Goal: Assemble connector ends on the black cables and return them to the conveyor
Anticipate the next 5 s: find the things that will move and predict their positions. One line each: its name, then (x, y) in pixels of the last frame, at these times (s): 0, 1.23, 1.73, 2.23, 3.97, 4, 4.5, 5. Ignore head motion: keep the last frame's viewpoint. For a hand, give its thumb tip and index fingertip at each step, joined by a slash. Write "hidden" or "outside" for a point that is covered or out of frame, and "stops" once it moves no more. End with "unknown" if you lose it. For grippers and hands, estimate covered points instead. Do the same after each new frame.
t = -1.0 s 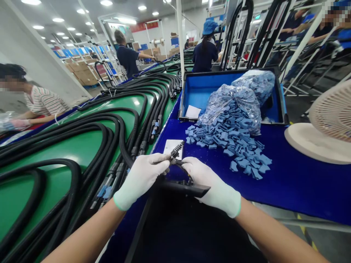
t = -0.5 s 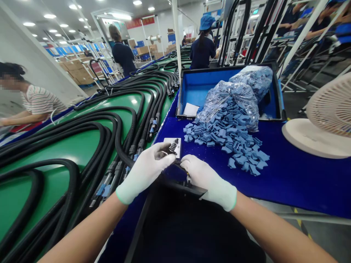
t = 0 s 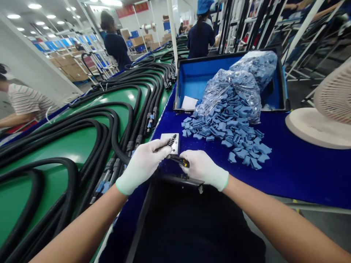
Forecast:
yellow and black cutting pliers: (182, 161) (207, 165) stops
black corrugated hose with connector: (118, 150) (120, 161) (119, 148) (112, 97) (108, 97) (102, 101) (97, 152) hidden
black corrugated hose with connector: hidden hidden hidden hidden hidden hidden (49, 216) (16, 142)
small blue plastic clip: hidden hidden hidden hidden (119, 156) (115, 161) (81, 248) hidden
left hand: (172, 147)/(173, 141) (186, 170)/(195, 173) (182, 173)/(181, 166) (149, 122)/(148, 119) (121, 131)/(119, 125) (113, 137)/(111, 129) (67, 240)/(64, 233) (53, 181)/(49, 168)
right hand: (181, 164)/(183, 165) (190, 184)/(182, 150) (191, 174)/(189, 149) (187, 134)/(184, 135) (156, 146)/(162, 144) (157, 146)/(162, 144) (160, 147)/(162, 146) (104, 226)/(102, 201)

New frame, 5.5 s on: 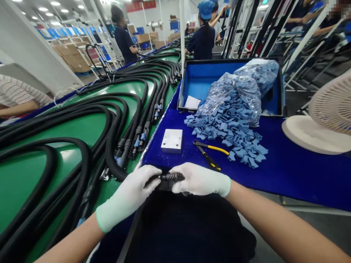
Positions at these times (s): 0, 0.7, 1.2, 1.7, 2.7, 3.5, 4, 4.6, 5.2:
yellow and black cutting pliers: (207, 152) (200, 151) (180, 154) (180, 153) (196, 147) (208, 164) stops
black corrugated hose with connector: (111, 162) (118, 141) (124, 137) (128, 136) (135, 130) (137, 145) (140, 134) (137, 72) (147, 78)
left hand: (157, 178)/(160, 174) (164, 149)/(163, 145) (167, 147)/(168, 143) (171, 149)/(171, 144) (182, 136)/(179, 127) (189, 163)/(197, 158) (176, 160)/(177, 162) (167, 112)/(164, 108) (169, 115)/(167, 113)
right hand: (174, 192)/(174, 190) (204, 157)/(195, 153) (184, 169)/(166, 155) (181, 166)/(179, 161) (201, 163)/(197, 148) (192, 176)/(192, 156) (193, 170)/(194, 152) (200, 139)/(202, 137) (176, 137)/(173, 136)

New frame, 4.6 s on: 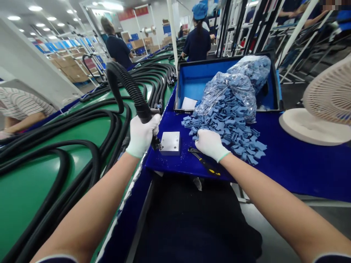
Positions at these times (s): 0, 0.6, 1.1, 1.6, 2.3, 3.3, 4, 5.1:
yellow and black cutting pliers: (204, 161) (204, 161) (204, 161) (204, 161) (204, 161) (199, 151) (185, 157) (197, 146)
black corrugated hose with connector: (126, 82) (138, 85) (145, 85) (91, 151) (99, 165) hidden hidden hidden
black corrugated hose with connector: hidden hidden hidden hidden (18, 177) (108, 157) (110, 151) (120, 138)
small blue plastic clip: hidden (170, 136) (161, 132) (68, 214) (87, 242) hidden hidden hidden
left hand: (160, 117)/(157, 113) (164, 119)/(162, 117) (166, 120)/(164, 117) (94, 172)/(97, 162) (30, 200)/(35, 197) (167, 152)/(166, 147) (170, 150)/(171, 145) (172, 134)/(174, 131)
right hand: (198, 140)/(200, 138) (172, 140)/(170, 139) (160, 140)/(169, 142) (169, 145)/(168, 143) (143, 168)/(141, 156) (206, 160)/(205, 161) (185, 166)/(183, 169) (197, 162)/(193, 145)

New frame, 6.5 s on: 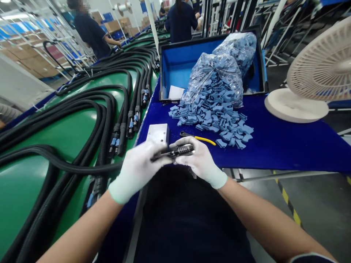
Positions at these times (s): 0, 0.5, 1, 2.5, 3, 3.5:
black corrugated hose with connector: (90, 170) (98, 122) (105, 76) (84, 161) (84, 161) hidden
black corrugated hose with connector: hidden hidden hidden (34, 224) outside (44, 161)
small blue plastic clip: hidden hidden (172, 121) (94, 215) (94, 215) hidden
right hand: (176, 161)/(177, 145) (181, 123)/(183, 120) (174, 125)/(169, 121) (146, 139)/(148, 140) (130, 165)/(126, 156) (139, 193)/(127, 187)

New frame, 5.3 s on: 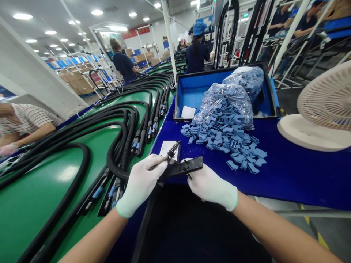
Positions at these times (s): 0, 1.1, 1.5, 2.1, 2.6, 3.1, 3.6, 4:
yellow and black cutting pliers: (187, 169) (198, 172) (202, 173) stops
black corrugated hose with connector: (112, 162) (116, 159) (122, 165) (125, 166) (119, 158) (121, 95) (138, 94) (134, 97)
small blue plastic clip: hidden hidden hidden hidden hidden hidden (169, 145) (157, 146)
left hand: (167, 159)/(168, 154) (177, 149)/(179, 143) (185, 165)/(191, 163) (189, 170)/(189, 148) (155, 159)/(160, 158) (155, 126)/(153, 124) (163, 129)/(162, 128) (163, 131)/(162, 128)
right hand: (191, 174)/(181, 174) (193, 167)/(193, 152) (190, 174)/(188, 153) (192, 181)/(190, 162) (180, 179)/(179, 166) (188, 139)/(189, 139) (171, 149)/(168, 148) (157, 151)/(166, 151)

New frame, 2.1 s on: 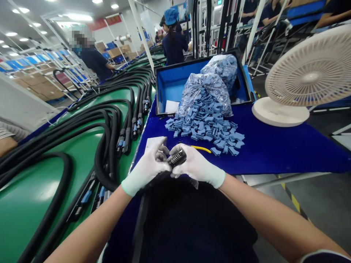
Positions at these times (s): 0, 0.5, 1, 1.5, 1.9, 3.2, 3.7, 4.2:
yellow and black cutting pliers: (200, 148) (200, 148) (200, 148) (200, 148) (200, 148) (200, 148) (200, 148) (185, 147)
black corrugated hose with connector: (101, 172) (92, 165) (80, 95) (105, 92) (100, 95) (94, 159) hidden hidden
black corrugated hose with connector: hidden hidden hidden hidden hidden (6, 166) (80, 182) (96, 175)
small blue plastic clip: hidden hidden hidden (151, 142) (139, 145) hidden hidden hidden
left hand: (173, 163)/(171, 142) (135, 159)/(141, 157) (130, 124)/(128, 122) (142, 127)/(140, 126) (141, 128)/(140, 125) outside/(20, 180) (109, 183)/(97, 171) (149, 168)/(151, 162)
right hand: (175, 173)/(172, 156) (162, 173)/(161, 161) (172, 134)/(173, 133) (153, 146)/(150, 145) (139, 151)/(149, 148) (101, 229)/(99, 199) (155, 194)/(148, 187) (188, 158)/(193, 156)

